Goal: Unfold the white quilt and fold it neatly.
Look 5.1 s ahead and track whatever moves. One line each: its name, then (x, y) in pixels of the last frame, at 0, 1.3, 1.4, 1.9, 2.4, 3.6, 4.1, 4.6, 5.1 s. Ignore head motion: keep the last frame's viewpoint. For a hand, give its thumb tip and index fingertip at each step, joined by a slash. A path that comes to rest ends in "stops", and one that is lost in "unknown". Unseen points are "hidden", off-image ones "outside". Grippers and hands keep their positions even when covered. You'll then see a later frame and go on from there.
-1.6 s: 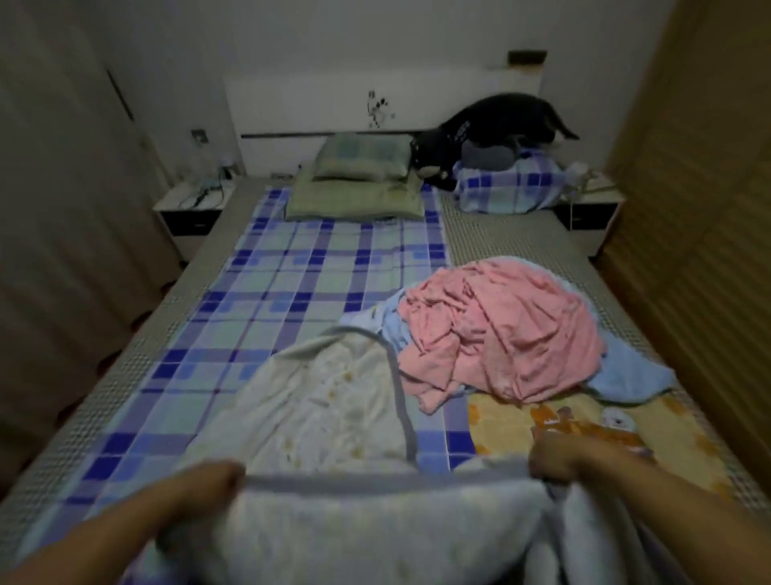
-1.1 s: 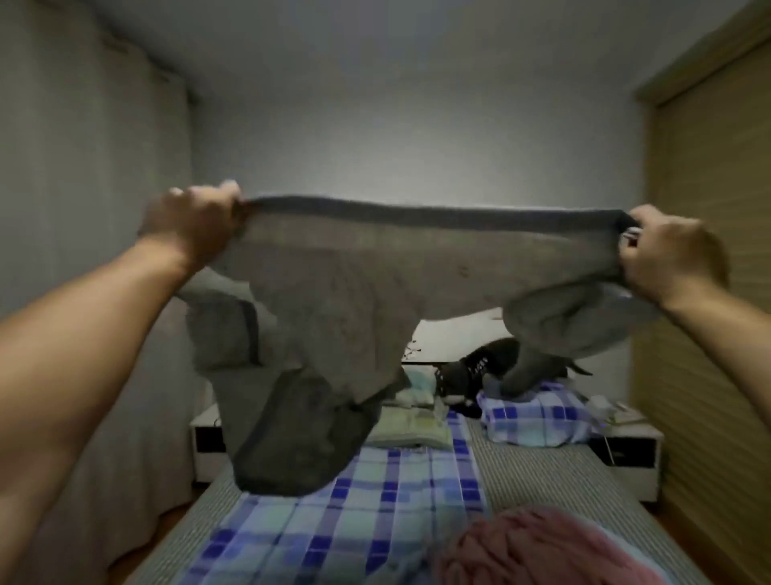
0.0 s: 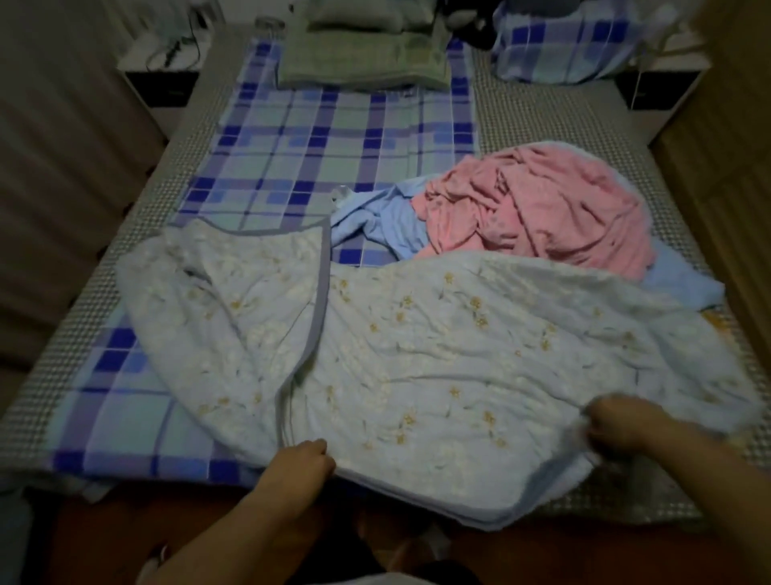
white floral quilt with gray trim: (416, 368) (231, 285) (237, 306) (170, 329) (266, 274) (259, 305) (258, 319) (198, 329) (176, 339)
left hand: (326, 478)/(322, 474) (42, 278)/(43, 248) (85, 402)/(107, 369) (280, 291)/(257, 238) (162, 332)/(162, 309) (198, 342)/(195, 306) (201, 374)/(217, 352) (255, 308)/(267, 284) (251, 292)/(262, 301)
right hand: (581, 429)/(591, 424) (387, 288)/(385, 285) (382, 289)/(380, 286) (273, 268)/(284, 274) (351, 162)/(299, 151) (327, 171)/(322, 165) (315, 195)/(310, 196) (288, 223)/(289, 231) (275, 252)/(274, 254)

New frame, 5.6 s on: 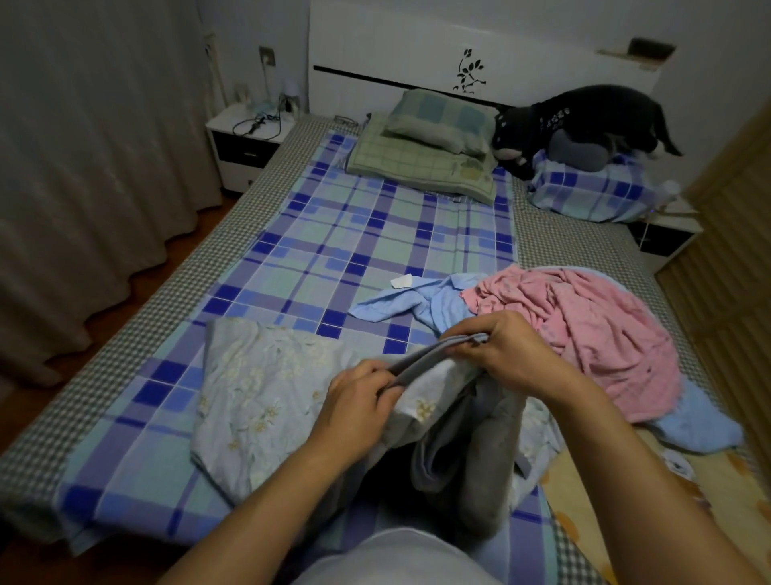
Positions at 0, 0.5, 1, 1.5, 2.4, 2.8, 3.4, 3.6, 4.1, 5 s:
white floral quilt with gray trim: (410, 410) (388, 387) (385, 386) (383, 382) (391, 384) (400, 396) (410, 401) (404, 400) (406, 410) (450, 268)
left hand: (397, 386)/(399, 388) (309, 408)/(319, 399) (298, 369)/(305, 361) (302, 357)/(307, 364) (291, 383)/(291, 363) (385, 364)/(381, 340) (394, 351)/(401, 328) (374, 388)/(384, 351) (392, 373)/(377, 373) (283, 167)/(278, 155)
right hand: (451, 348)/(439, 343) (501, 305)/(496, 292) (492, 315)/(490, 302) (505, 312)/(496, 307) (467, 321)/(473, 337) (464, 304)/(476, 335) (442, 302)/(460, 333) (446, 294)/(456, 317) (434, 290)/(439, 313) (643, 133)/(628, 138)

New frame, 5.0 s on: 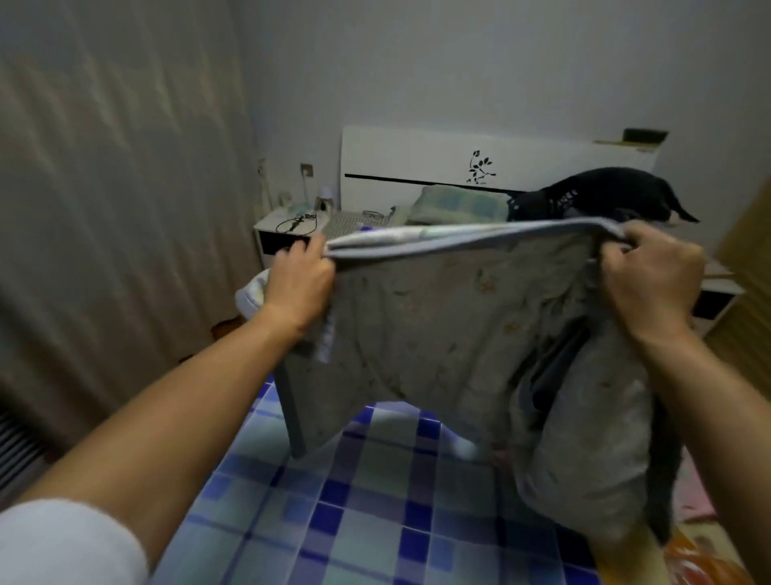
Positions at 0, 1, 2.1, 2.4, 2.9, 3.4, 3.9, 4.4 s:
white floral quilt with gray trim: (470, 350) (435, 503) (432, 537) (421, 544) (444, 565) (446, 571) (454, 583) (437, 439)
left hand: (323, 271)/(319, 261) outside/(221, 575) outside outside outside outside outside (275, 335)/(284, 328)
right hand: (619, 233)/(610, 234) outside outside outside outside outside outside (594, 406)/(601, 410)

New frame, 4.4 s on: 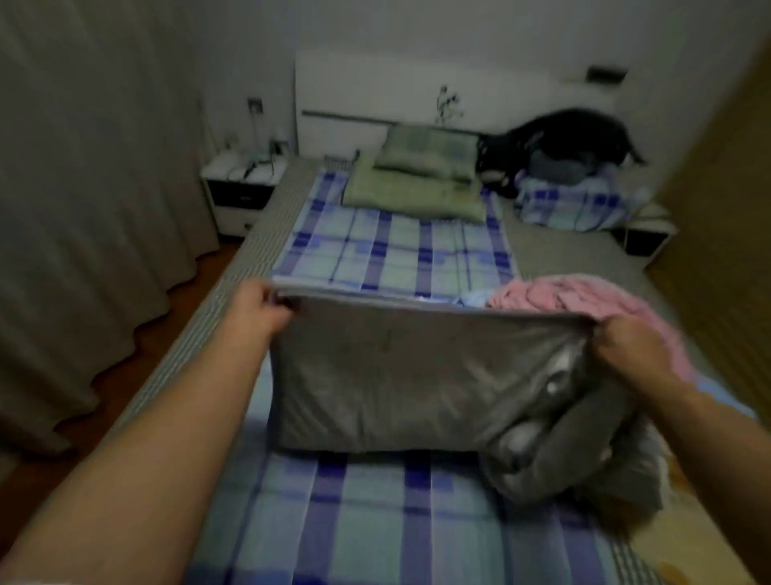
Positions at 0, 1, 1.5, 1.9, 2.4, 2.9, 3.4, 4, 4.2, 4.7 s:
white floral quilt with gray trim: (464, 386) (372, 418) (365, 456) (339, 431) (291, 423) (301, 452) (264, 447) (270, 465) (236, 446) (291, 452)
left hand: (288, 298)/(298, 289) (91, 506)/(96, 507) outside/(165, 569) (173, 497)/(194, 480) (143, 533)/(171, 501) (153, 530)/(177, 514) (168, 521)/(182, 503) (159, 534)/(179, 517) (167, 531)/(189, 503) outside/(210, 551)
right hand: (599, 344)/(604, 346) (466, 561)/(455, 534) outside/(537, 571) (452, 218)/(455, 218) (210, 503)/(202, 500) (351, 486)/(354, 482) (324, 312)/(359, 265) (315, 316)/(316, 310) (257, 315)/(231, 301) (241, 551)/(227, 505)

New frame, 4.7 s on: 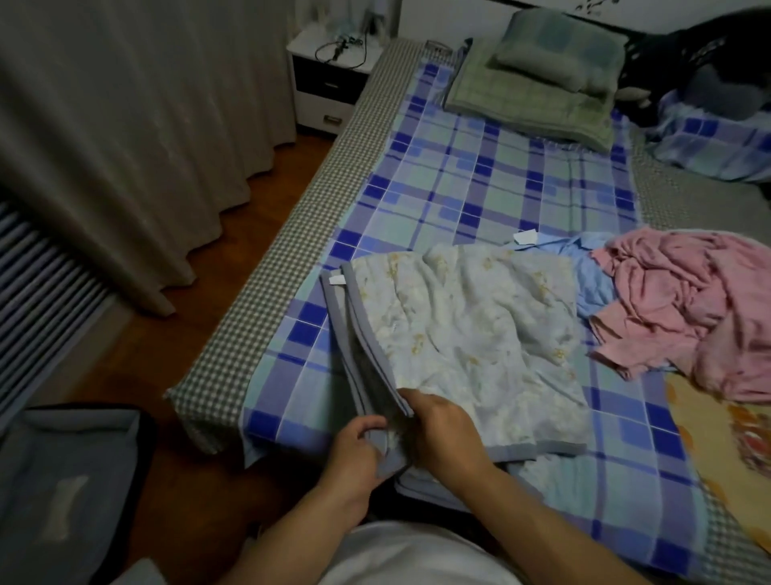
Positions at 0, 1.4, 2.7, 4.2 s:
white floral quilt with gray trim: (464, 356) (608, 333) (759, 58) (465, 316)
left hand: (374, 465)/(391, 426) (584, 354)/(584, 289) outside (347, 425)/(340, 418)
right hand: (410, 431)/(395, 389) (748, 272)/(750, 242) outside (423, 428)/(422, 408)

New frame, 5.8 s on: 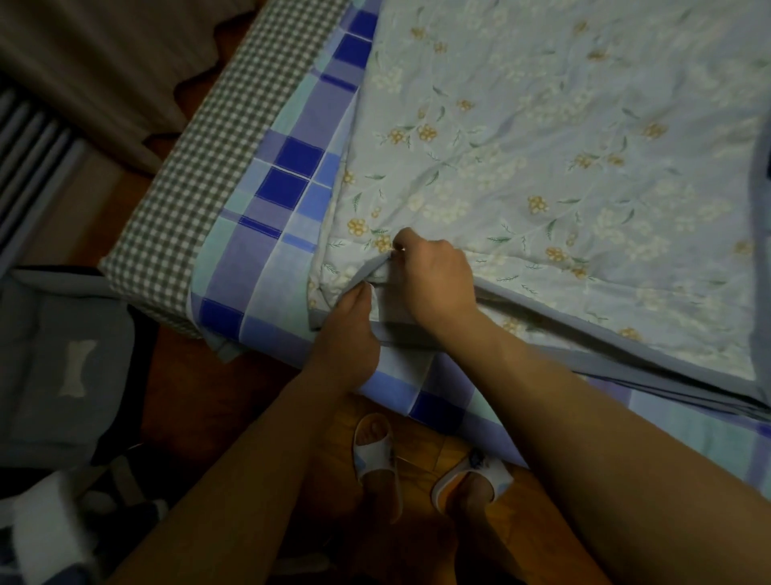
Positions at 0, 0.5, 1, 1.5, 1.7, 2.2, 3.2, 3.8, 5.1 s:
white floral quilt with gray trim: (554, 181) (545, 177) (541, 178) (542, 182) (536, 178) (536, 184) (542, 180) (542, 177) (570, 174)
left hand: (367, 324)/(365, 281) (356, 330)/(359, 283) (358, 339)/(368, 294) (375, 355)/(367, 300) (373, 338)/(369, 296) (379, 371)/(379, 325) (438, 363)/(451, 331) (464, 341)/(478, 338) (341, 296)/(326, 295)
right hand: (408, 251)/(406, 248) (365, 286)/(370, 287) (372, 288)/(385, 283) (384, 287)/(394, 294) (415, 320)/(418, 302) (417, 334)/(402, 298) (635, 374)/(641, 367) (745, 393)/(724, 408) (644, 358)/(617, 359)

